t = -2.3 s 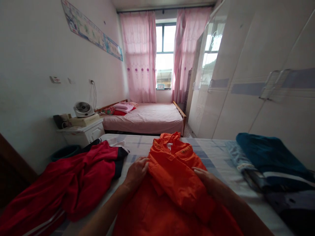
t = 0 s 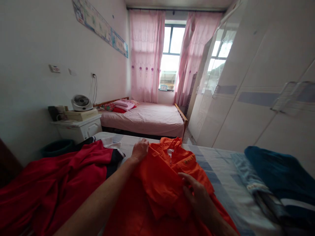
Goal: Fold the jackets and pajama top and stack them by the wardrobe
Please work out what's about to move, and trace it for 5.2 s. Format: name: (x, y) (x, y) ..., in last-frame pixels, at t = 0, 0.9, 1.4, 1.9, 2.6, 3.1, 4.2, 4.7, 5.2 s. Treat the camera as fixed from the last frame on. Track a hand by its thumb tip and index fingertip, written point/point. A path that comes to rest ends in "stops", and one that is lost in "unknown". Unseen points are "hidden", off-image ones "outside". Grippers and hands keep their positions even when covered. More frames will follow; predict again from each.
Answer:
orange hooded jacket: (167, 190) (161, 172) (162, 171) (167, 184) (168, 204) (175, 194) outside outside outside
left hand: (151, 148)/(150, 145) (175, 196)/(179, 186) (176, 199)/(179, 184) unknown
right hand: (185, 187)/(178, 175) (174, 138)/(179, 138) (175, 134)/(175, 134) (207, 189)/(202, 184) (187, 198)/(179, 197) (181, 153)/(177, 146) outside outside/(209, 217) (225, 201)/(219, 199)

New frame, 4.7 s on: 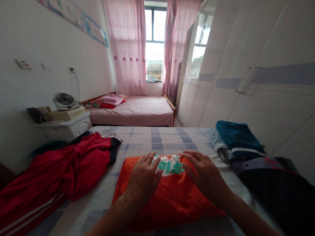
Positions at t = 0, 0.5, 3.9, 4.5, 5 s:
orange hooded jacket: (170, 190) (168, 190) hidden (245, 146) (245, 146)
right hand: (187, 166)/(183, 159) (197, 155)/(195, 157) unknown

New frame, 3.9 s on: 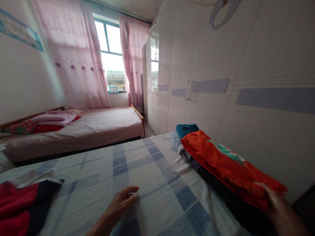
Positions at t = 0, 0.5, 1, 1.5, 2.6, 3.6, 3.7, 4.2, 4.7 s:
red and navy track jacket: (22, 203) (22, 203) (22, 203) (22, 203) outside (126, 216) (124, 217) (117, 185) (117, 182)
left hand: (138, 195)/(139, 191) (112, 212)/(118, 205) (110, 217)/(119, 207) (109, 214)/(117, 205) outside (83, 185)/(84, 184) (95, 184)/(91, 182) (63, 157)/(66, 156) (104, 182)/(102, 174)

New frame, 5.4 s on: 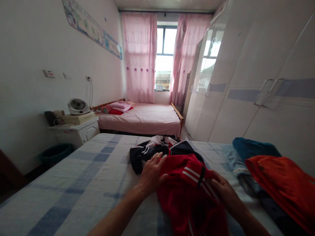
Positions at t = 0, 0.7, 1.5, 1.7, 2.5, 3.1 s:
red and navy track jacket: (181, 180) (178, 182) (173, 178) (174, 184) (177, 195) (179, 191)
left hand: (165, 174)/(166, 158) (138, 158)/(139, 156) (146, 165)/(148, 164) (140, 164)/(142, 167) (167, 215)/(170, 189) (180, 217)/(177, 191)
right hand: (207, 178)/(202, 172) (195, 170)/(190, 166) (200, 144)/(197, 143) (220, 158)/(222, 153) (188, 215)/(186, 199) (181, 215)/(181, 203)

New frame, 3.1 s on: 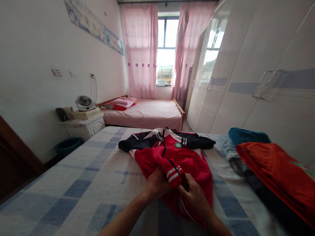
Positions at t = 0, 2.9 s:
red and navy track jacket: (175, 165) (163, 160)
left hand: (176, 185)/(174, 167) (139, 153)/(143, 151)
right hand: (177, 184)/(177, 177) (176, 165)/(173, 162)

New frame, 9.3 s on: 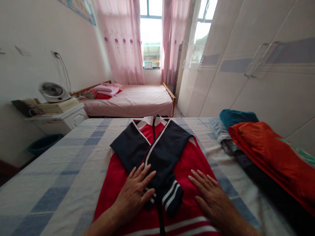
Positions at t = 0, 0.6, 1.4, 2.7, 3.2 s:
red and navy track jacket: (158, 174) (158, 186) (154, 157) (151, 147) hidden
left hand: (152, 186)/(155, 168) (144, 167)/(149, 159) (162, 156)/(162, 147) (160, 157)/(161, 147) unknown
right hand: (196, 194)/(188, 176) (181, 188)/(176, 186) (175, 154)/(170, 153) (161, 122)/(157, 119) unknown

